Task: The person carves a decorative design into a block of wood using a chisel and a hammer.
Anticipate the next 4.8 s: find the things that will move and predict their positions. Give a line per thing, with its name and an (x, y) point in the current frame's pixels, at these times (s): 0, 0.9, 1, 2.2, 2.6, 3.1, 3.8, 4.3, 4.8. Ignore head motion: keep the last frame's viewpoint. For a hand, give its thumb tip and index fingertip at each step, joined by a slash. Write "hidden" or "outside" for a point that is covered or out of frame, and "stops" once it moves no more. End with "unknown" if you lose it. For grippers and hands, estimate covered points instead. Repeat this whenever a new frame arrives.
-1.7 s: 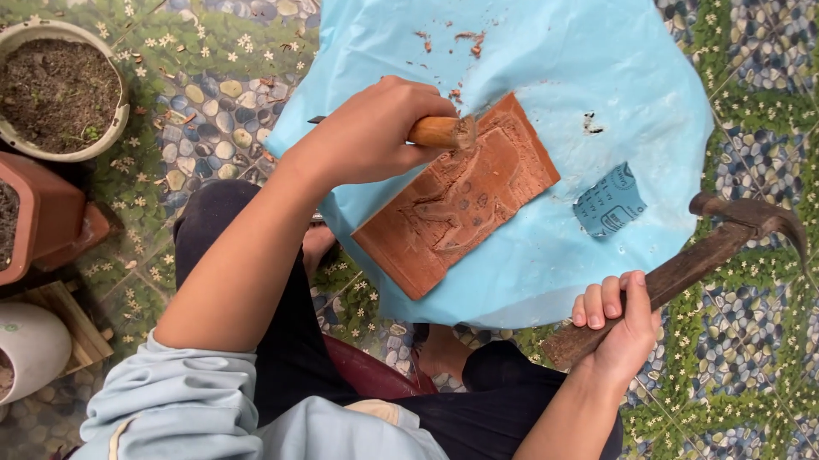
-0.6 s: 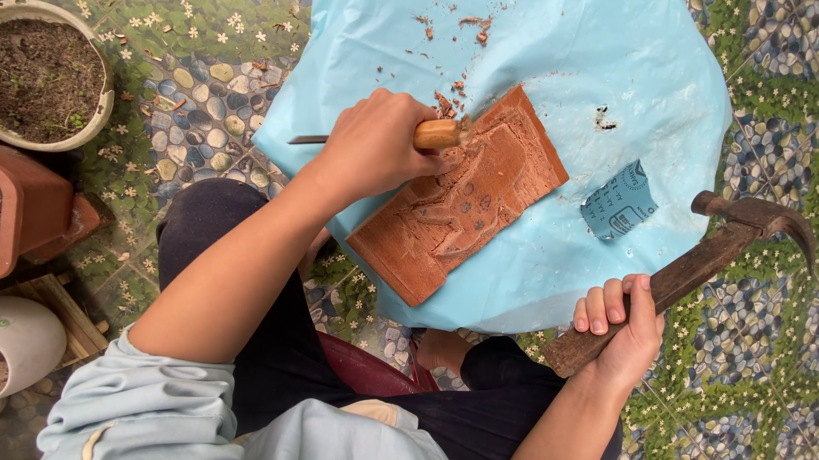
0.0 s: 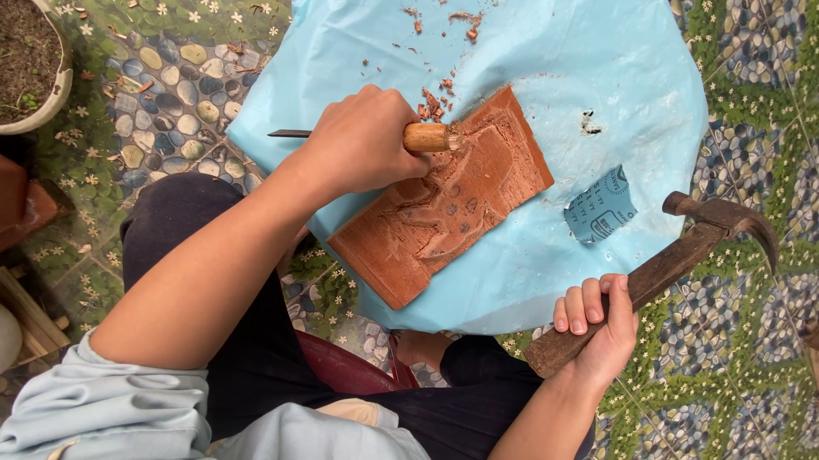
wood-handled chisel: (367, 135) (368, 164) (367, 164) (369, 111) (375, 142) (380, 102) (438, 162) (503, 241) (520, 227)
claw hammer: (659, 273) (657, 268) (655, 265) (617, 194) (634, 202) (640, 264) (634, 325) (695, 354) (691, 350)
left hand: (414, 163)/(391, 156) (423, 201)/(408, 168) (417, 193)/(406, 172) (420, 142)/(404, 152) (426, 173)/(402, 155) (446, 121)/(441, 99) (507, 202)/(492, 180) (547, 274)/(531, 255) (575, 266)/(560, 240)
right hand: (621, 280)/(604, 288) (620, 277)/(604, 283) (618, 275)/(603, 281) (570, 212)/(558, 222) (584, 221)/(573, 236) (598, 265)/(585, 281) (597, 321)/(575, 335) (662, 349)/(633, 353) (658, 346)/(628, 352)

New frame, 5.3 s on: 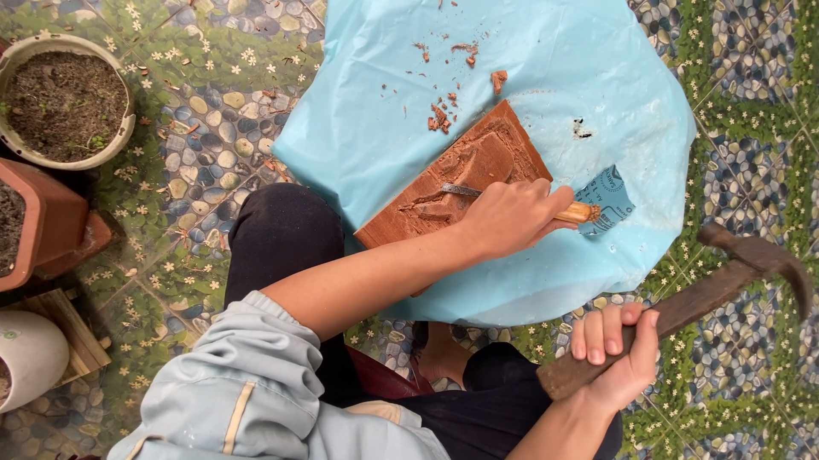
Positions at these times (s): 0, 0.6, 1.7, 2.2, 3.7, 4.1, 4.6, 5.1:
wood-handled chisel: (521, 202) (520, 201) (512, 204) (515, 201) (509, 209) (537, 191) (379, 172) (395, 186)
claw hammer: (678, 310) (620, 331) (610, 318) (630, 323) (597, 203) (616, 212) (643, 251) (632, 256)
left hand: (560, 212)/(549, 203) (563, 214)/(542, 202) (559, 217)/(536, 200) (565, 221)/(535, 202) (539, 202)/(528, 210) (582, 192)/(560, 190) (426, 203)/(407, 173) (427, 196)/(413, 184)
right hand: (647, 315)/(626, 325) (599, 342)/(583, 355) (600, 331)/(590, 343) (604, 331)/(587, 347) (573, 206)/(567, 218) (603, 221)/(582, 221) (616, 244)/(607, 251) (605, 248)/(598, 254)

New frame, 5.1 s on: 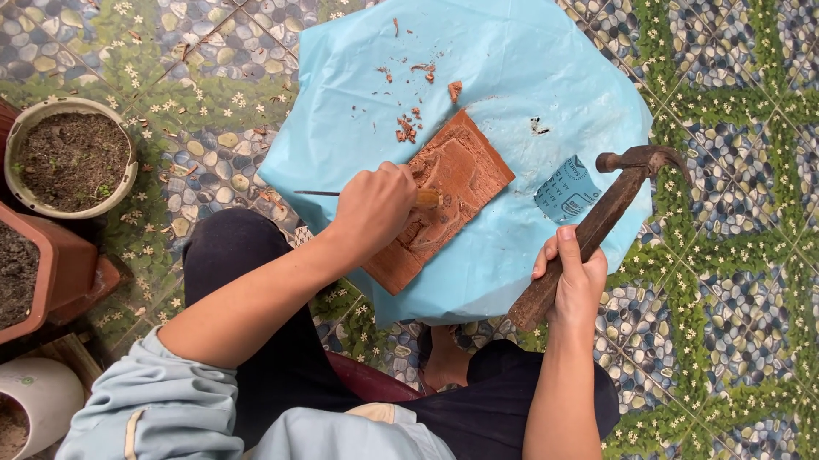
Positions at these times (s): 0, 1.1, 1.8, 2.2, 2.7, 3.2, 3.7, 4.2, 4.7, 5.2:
wood-handled chisel: (370, 195) (335, 192) (366, 193) (504, 232) (496, 227) (486, 230) (483, 227) stops
claw hammer: (591, 233) (600, 241) (541, 231) (644, 261) (658, 281) (570, 353) (577, 373) (581, 368) (556, 364) (604, 372)
carved reddish wood block: (426, 202) (426, 202) (447, 198) (438, 199) stops
left hand: (401, 201)/(386, 191) (395, 231)/(371, 199) (415, 218)/(395, 195) (553, 268)/(528, 239) (551, 263)/(517, 235) (532, 267)/(503, 237) (527, 262)/(501, 236) (527, 256)/(504, 230) stops
right hand: (566, 228)/(562, 236) (575, 232)/(571, 239) (512, 237)/(514, 239) (609, 261)/(606, 261) (624, 287)/(615, 286) (548, 352)/(541, 366) (555, 363)/(541, 377) (554, 361)/(546, 378) (550, 365)/(538, 377) (581, 367)/(567, 375)

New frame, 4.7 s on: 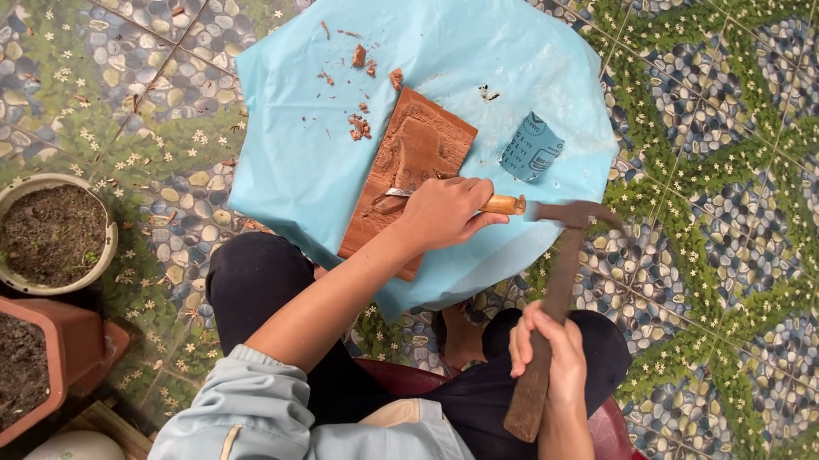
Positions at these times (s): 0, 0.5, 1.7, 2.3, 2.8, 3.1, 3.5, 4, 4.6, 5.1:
wood-handled chisel: (456, 199) (456, 198) (454, 196) (449, 195) (451, 193) (445, 196) (446, 192) (441, 191) (434, 189) (428, 191)
claw hammer: (553, 313) (599, 309) (546, 311) (566, 306) (661, 342) (575, 313) (605, 320) (532, 306) (514, 295) (517, 305)
left hand: (503, 218)/(474, 202) (503, 217)/(477, 202) (489, 191)/(470, 200) (486, 190)/(464, 203) (484, 187)/(461, 202) (480, 185)/(456, 204) (477, 182)/(454, 200) (469, 176)/(449, 199) (465, 173)/(446, 196) (463, 169)/(440, 196)
right hand: (547, 315)/(538, 329) (577, 310)/(566, 321) (534, 311)/(527, 323) (545, 307)/(539, 322) (614, 334)/(592, 339) (543, 309)/(533, 321) (565, 317)/(555, 321) (516, 304)/(511, 319) (504, 301)/(500, 311) (500, 302)/(494, 316)

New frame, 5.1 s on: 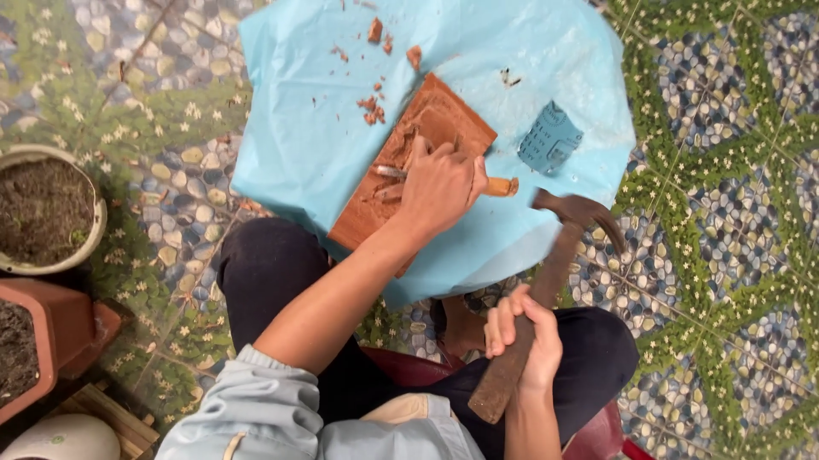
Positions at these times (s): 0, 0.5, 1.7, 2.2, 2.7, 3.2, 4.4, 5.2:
wood-handled chisel: (448, 179) (449, 175) (316, 135) (451, 175) (471, 182) (471, 193) (463, 177) (459, 176)
claw hammer: (537, 302) (625, 329) (595, 280) (587, 277) (590, 275) (587, 276) (558, 274) (551, 269)
left hand: (486, 158)/(459, 185) (483, 155)/(456, 184) (353, 138)/(352, 125) (507, 193)/(475, 183) (531, 215)/(496, 184) (531, 224)/(499, 197) (503, 176)/(484, 182) (494, 171)/(477, 182)
right hand: (520, 298)/(514, 312) (573, 320)/(564, 319) (583, 279)/(575, 285) (577, 276)/(568, 282) (581, 276)/(570, 283) (578, 277)/(568, 283) (550, 282)/(538, 295) (546, 281)/(537, 294)

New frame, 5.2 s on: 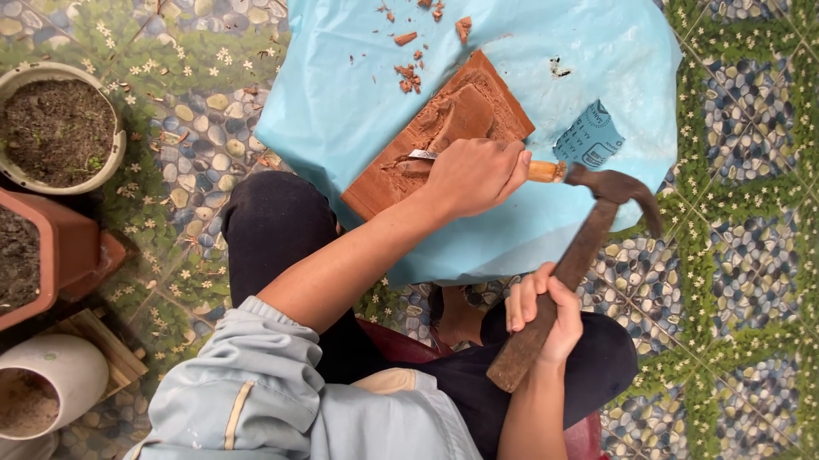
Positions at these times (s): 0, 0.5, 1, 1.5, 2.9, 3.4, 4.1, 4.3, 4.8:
wood-handled chisel: (488, 164) (488, 165) (481, 167) (476, 163) (476, 162) (489, 175) (485, 167) (489, 182) (487, 168)
claw hammer: (569, 273) (646, 307) (562, 280) (587, 289) (558, 284) (592, 289) (561, 299) (576, 296) (596, 307)
left hand: (526, 163)/(506, 173) (523, 156)/(501, 169) (518, 156)/(497, 166) (515, 151)/(497, 163) (513, 153)/(494, 168) (523, 172)/(501, 184) (522, 159)/(493, 179) (530, 179)/(499, 191) (522, 158)/(495, 180)
right hand: (562, 285)/(550, 297) (617, 303)/(600, 310) (553, 287)/(545, 301) (556, 293)/(545, 309) (532, 290)/(524, 309) (566, 294)/(554, 308) (548, 304)/(538, 319) (553, 299)/(544, 314) (571, 308)/(556, 319)

